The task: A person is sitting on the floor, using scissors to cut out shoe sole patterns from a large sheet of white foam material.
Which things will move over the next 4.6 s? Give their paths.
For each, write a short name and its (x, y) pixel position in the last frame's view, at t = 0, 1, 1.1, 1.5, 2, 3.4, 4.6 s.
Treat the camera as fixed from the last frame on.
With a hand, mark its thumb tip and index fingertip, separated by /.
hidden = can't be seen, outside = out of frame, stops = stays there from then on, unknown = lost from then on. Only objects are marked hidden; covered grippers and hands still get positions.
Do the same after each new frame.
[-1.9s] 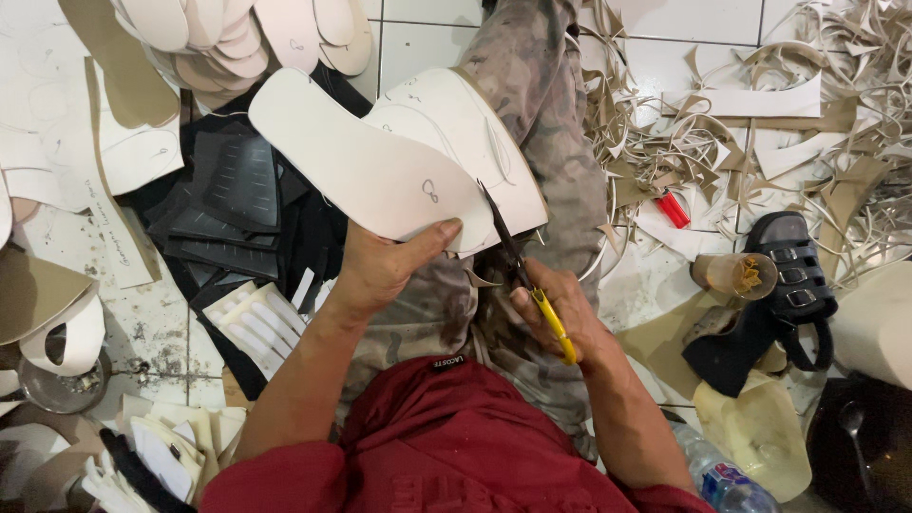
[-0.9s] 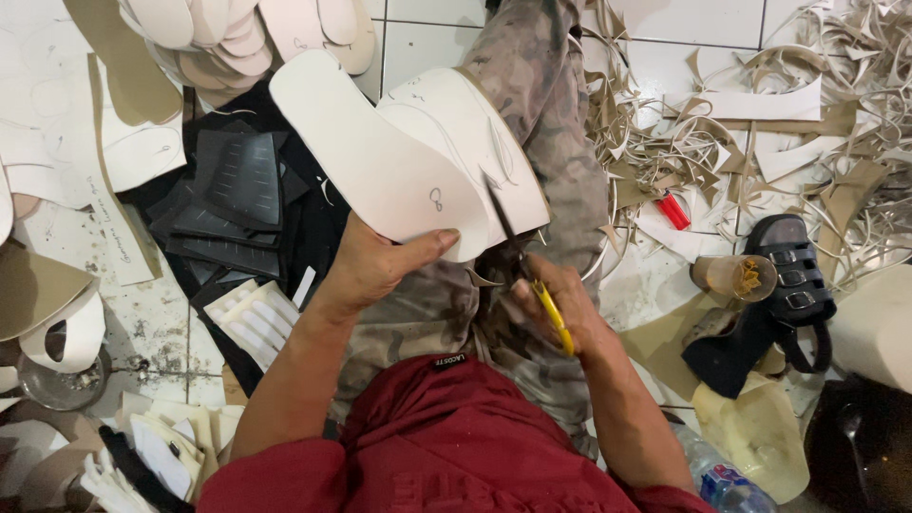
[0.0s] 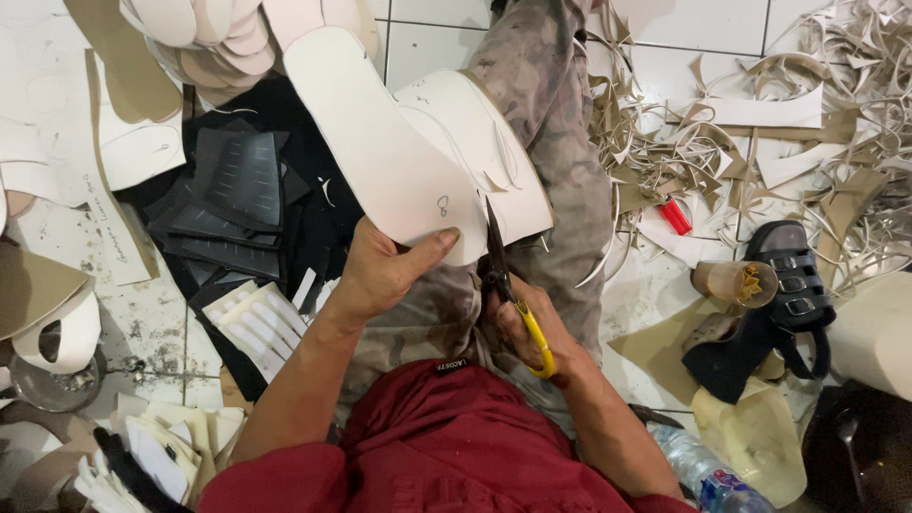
yellow-handled scissors: (506, 285) (535, 255) (534, 255) (528, 252) (530, 257) (507, 299) (515, 299)
white foam sole cutout: (382, 150) (358, 90) (321, 71) outside (185, 3) stops
white foam sheet with traced outlines: (484, 154) (484, 154) (484, 154) (484, 154) (436, 166) (431, 110) (473, 157)
left hand: (454, 237)/(453, 195) (389, 199)/(358, 143) (360, 172)/(321, 113) (202, 30)/outside (446, 230)/(451, 189) (450, 188)/(418, 105) (449, 208)/(435, 130)
right hand: (507, 300)/(493, 317) (529, 267)/(512, 288) (528, 265)/(509, 286) (520, 265)/(512, 289) (517, 266)/(507, 284) (506, 321)/(484, 309) (511, 321)/(519, 330)

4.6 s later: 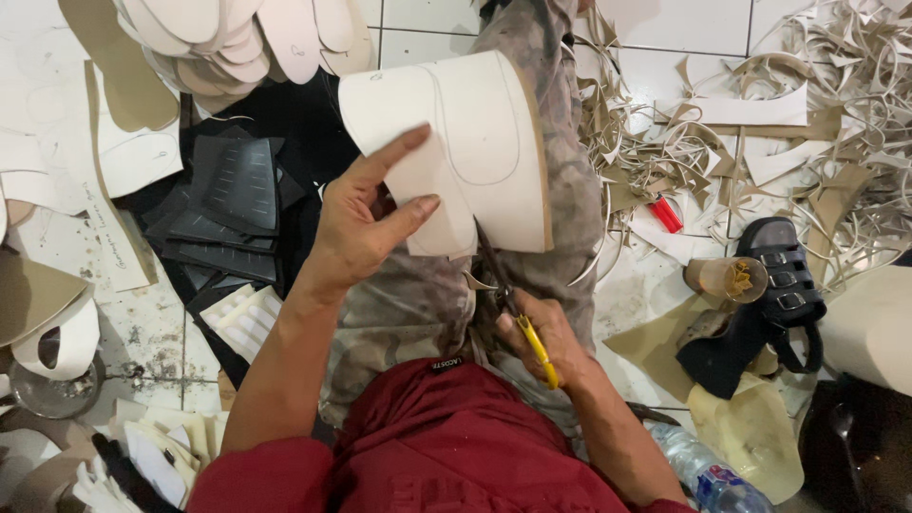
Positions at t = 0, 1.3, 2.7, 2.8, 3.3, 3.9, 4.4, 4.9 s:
yellow-handled scissors: (507, 296) (508, 293) (538, 360) (538, 359) (538, 366) (516, 281) (516, 281) (513, 270)
white foam sheet with traced outlines: (453, 150) (466, 136) (487, 150) (483, 149) (472, 148) (482, 155) (475, 148) (492, 169)
left hand: (438, 205)/(423, 129) (449, 223)/(442, 145) (461, 228)/(447, 159) (460, 228)/(445, 159) (449, 213)/(423, 144) (453, 234)/(435, 168) (446, 241)/(436, 178) (453, 254)/(455, 199)
right hand: (504, 317)/(512, 327) (493, 308)/(487, 296) (491, 308)/(491, 304) (493, 308)/(492, 303) (499, 307)/(504, 297) (513, 290)/(514, 298) (511, 296)/(518, 304) (509, 285)/(517, 294)

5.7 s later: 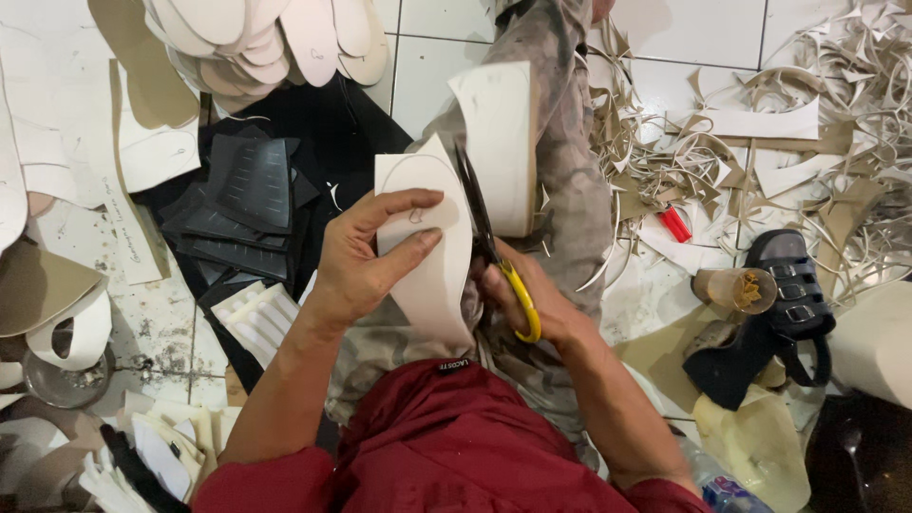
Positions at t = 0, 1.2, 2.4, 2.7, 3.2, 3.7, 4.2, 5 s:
yellow-handled scissors: (494, 254) (511, 278) (526, 285) (527, 288) (520, 286) (555, 269) (531, 286) (522, 275)
white foam sole cutout: (428, 242) (428, 263) (405, 287) (399, 293) (402, 310) (400, 91) (457, 173) (460, 175)
left hand: (440, 240)/(438, 200) (447, 243)/(449, 201) (434, 271)/(458, 237) (430, 278)/(457, 247) (441, 290)/(475, 268) (318, 177)/(270, 162) (499, 225)/(470, 186) (523, 216)/(491, 196)
right hand: (487, 263)/(483, 281) (504, 287)/(507, 297) (518, 298)/(530, 303) (516, 301)/(535, 310) (512, 303)/(532, 307) (544, 273)/(539, 295) (511, 306)/(488, 298) (514, 291)/(502, 240)

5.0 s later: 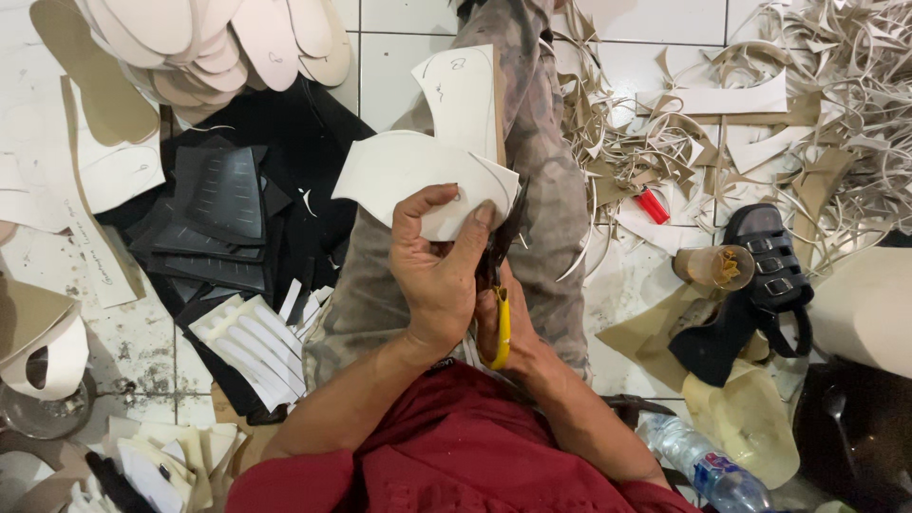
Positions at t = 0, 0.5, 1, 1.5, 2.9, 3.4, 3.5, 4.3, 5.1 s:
yellow-handled scissors: (497, 271) (505, 275) (513, 278) (518, 282) (496, 284) (493, 293) (494, 293) (499, 286) (506, 295)
white foam sole cutout: (420, 175) (427, 178) (404, 159) (382, 143) (397, 185) (393, 181) (395, 185) (422, 207) (444, 234)
left hand: (488, 212)/(454, 195) (494, 215)/(461, 198) (476, 217)/(444, 178) (461, 218)/(440, 175) (434, 224)/(400, 147) (440, 231)/(406, 153) (439, 232)/(408, 153) (451, 255)/(434, 173) (450, 237)/(435, 172)
right hand: (489, 288)/(476, 237) (491, 286)/(468, 277) (503, 292)/(492, 305) (510, 289)/(510, 303) (485, 294)/(465, 293) (483, 309)/(477, 312) (487, 303)/(482, 314) (488, 297)/(493, 298) (477, 294)/(479, 298)

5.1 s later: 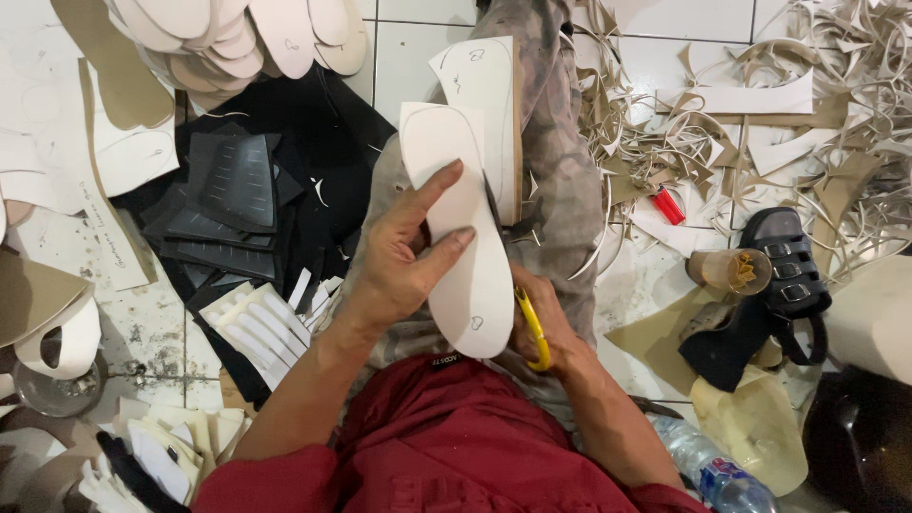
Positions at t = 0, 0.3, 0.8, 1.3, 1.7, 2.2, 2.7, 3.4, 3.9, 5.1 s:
yellow-handled scissors: (519, 292) (516, 300) (517, 280) (520, 262) (520, 265) (523, 259) (526, 269) (526, 276) (527, 279) (513, 268)
white foam sole cutout: (459, 228) (463, 246) (467, 246) (479, 271) (467, 270) (461, 272) (430, 280) (416, 286) (415, 292) (428, 177)
left hand: (465, 231)/(453, 164) (454, 218)/(448, 160) (464, 228)/(458, 172) (485, 247)/(480, 187) (477, 253)/(478, 193) (474, 258)/(486, 202) (445, 265)/(470, 213) (436, 273)/(474, 230) (433, 278)/(476, 238) (464, 212)/(446, 161)
right hand: (489, 290)/(491, 294) (470, 307)/(474, 273) (485, 288)/(492, 291) (505, 271)/(495, 258) (514, 268)/(502, 282) (520, 276)/(512, 286) (521, 284)/(524, 289) (514, 298)/(521, 286) (518, 294)/(528, 293) (503, 285)/(479, 288)

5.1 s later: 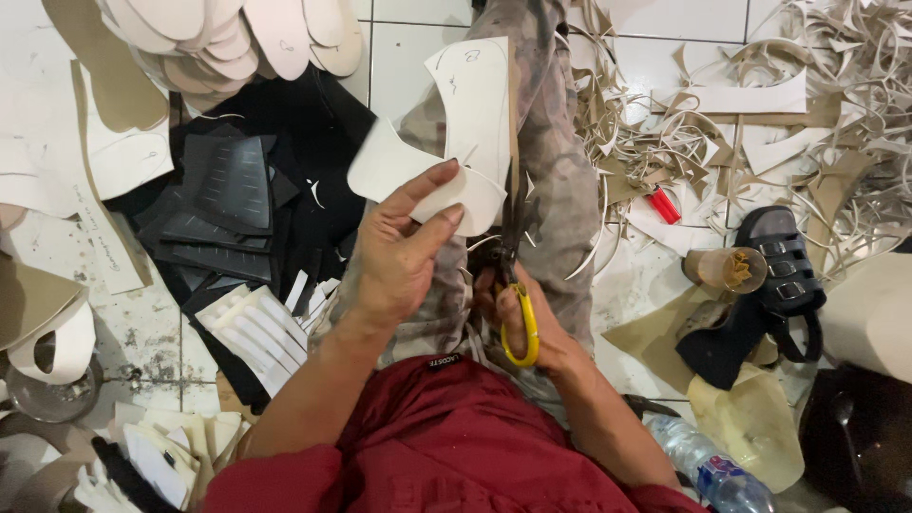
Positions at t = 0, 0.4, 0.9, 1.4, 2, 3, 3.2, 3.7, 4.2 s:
yellow-handled scissors: (510, 268) (512, 264) (519, 267) (522, 267) (526, 273) (536, 251) stops
white foam sole cutout: (425, 178) (410, 183) (412, 177) (399, 167) (391, 163) (354, 144) (280, 91) (173, 26) (173, 26)
white foam sheet with traced outlines: (477, 114) (477, 114) (477, 114) (477, 114) (477, 114) (477, 114) (477, 114) (477, 114) (504, 124)
left hand: (461, 212)/(443, 161) (491, 226)/(465, 171) (492, 230)/(470, 170) (472, 229)/(455, 168) (460, 230)/(448, 163) (387, 201)/(361, 138) (318, 147)/(236, 62) (295, 127)/(220, 91) (491, 187)/(500, 148)
right hand: (501, 285)/(476, 288) (496, 278)/(473, 271) (508, 277)/(494, 296) (514, 277)/(511, 290) (522, 286)/(530, 295) (533, 260)/(517, 280) (530, 258)/(521, 282) (527, 259)/(513, 280) (529, 255)/(513, 278)

